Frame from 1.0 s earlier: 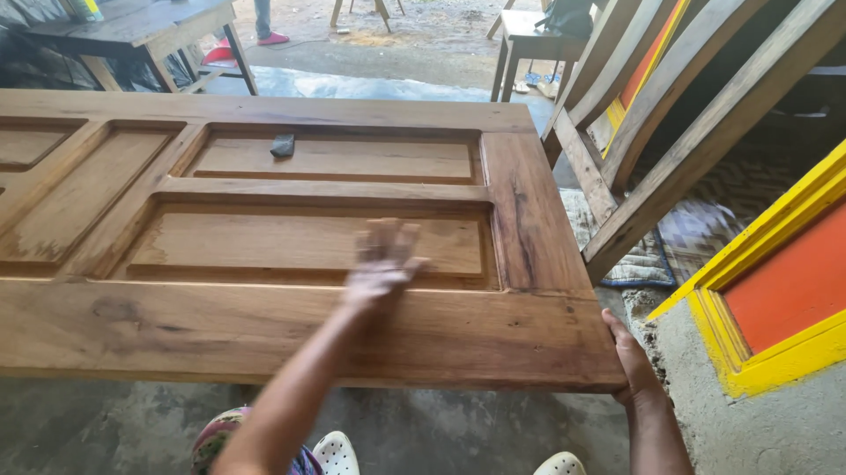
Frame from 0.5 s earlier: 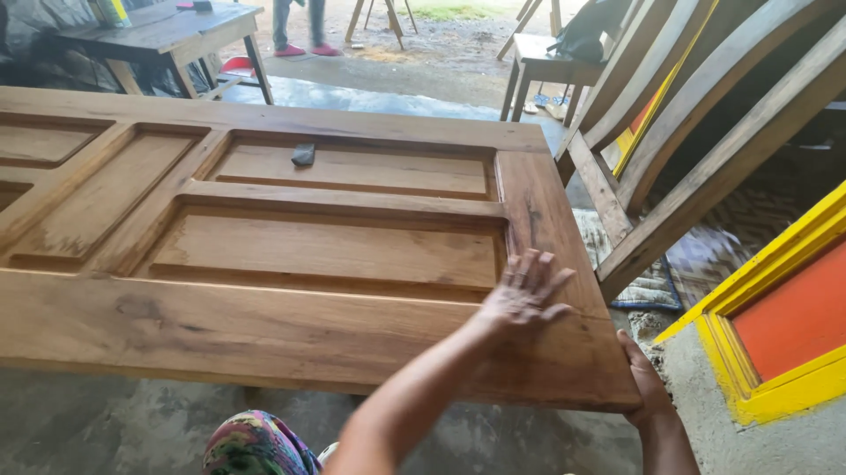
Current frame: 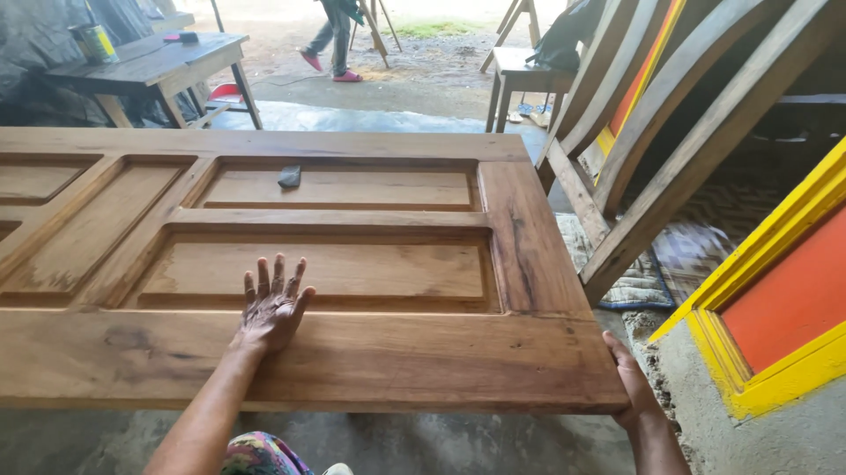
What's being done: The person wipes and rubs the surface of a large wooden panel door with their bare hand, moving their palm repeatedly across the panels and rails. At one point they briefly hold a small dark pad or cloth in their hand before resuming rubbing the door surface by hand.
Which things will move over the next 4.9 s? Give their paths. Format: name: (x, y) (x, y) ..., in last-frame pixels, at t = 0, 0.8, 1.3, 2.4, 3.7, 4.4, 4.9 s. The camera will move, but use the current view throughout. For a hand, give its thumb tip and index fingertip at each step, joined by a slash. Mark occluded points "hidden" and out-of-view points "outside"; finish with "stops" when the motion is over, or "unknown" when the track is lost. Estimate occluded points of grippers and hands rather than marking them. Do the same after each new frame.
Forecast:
small dark sanding pad: hidden (567, 357) (562, 358) (316, 339) (256, 373) hidden hidden
left hand: (313, 290)/(299, 258) (611, 319)/(607, 281) (593, 327)/(579, 285) (336, 308)/(328, 270) (276, 331)/(272, 291) (302, 336)/(283, 298) (594, 367)/(582, 319)

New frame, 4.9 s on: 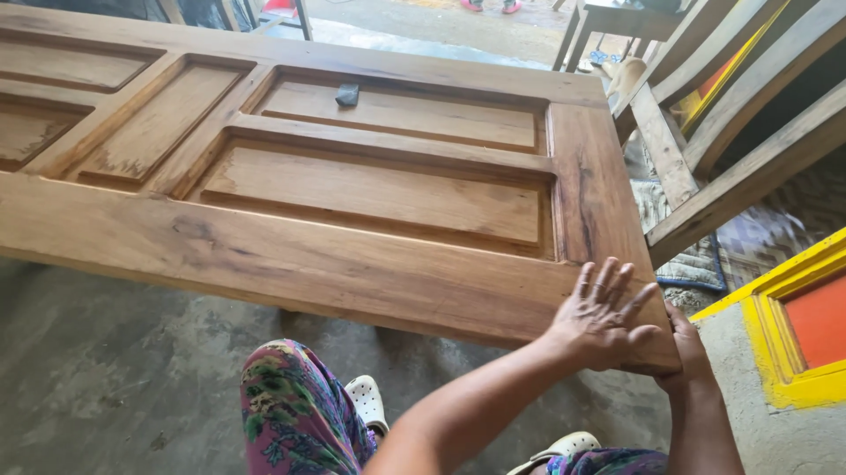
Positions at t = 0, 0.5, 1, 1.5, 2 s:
left hand: (646, 331)/(642, 282) (306, 238)/(286, 201) (630, 338)/(628, 288) (447, 287)/(433, 241) (707, 358)/(701, 310)
right hand: (667, 301)/(635, 298) (662, 304)/(637, 300) (665, 304)/(636, 297) (663, 313)/(639, 304) (714, 338)/(685, 310)

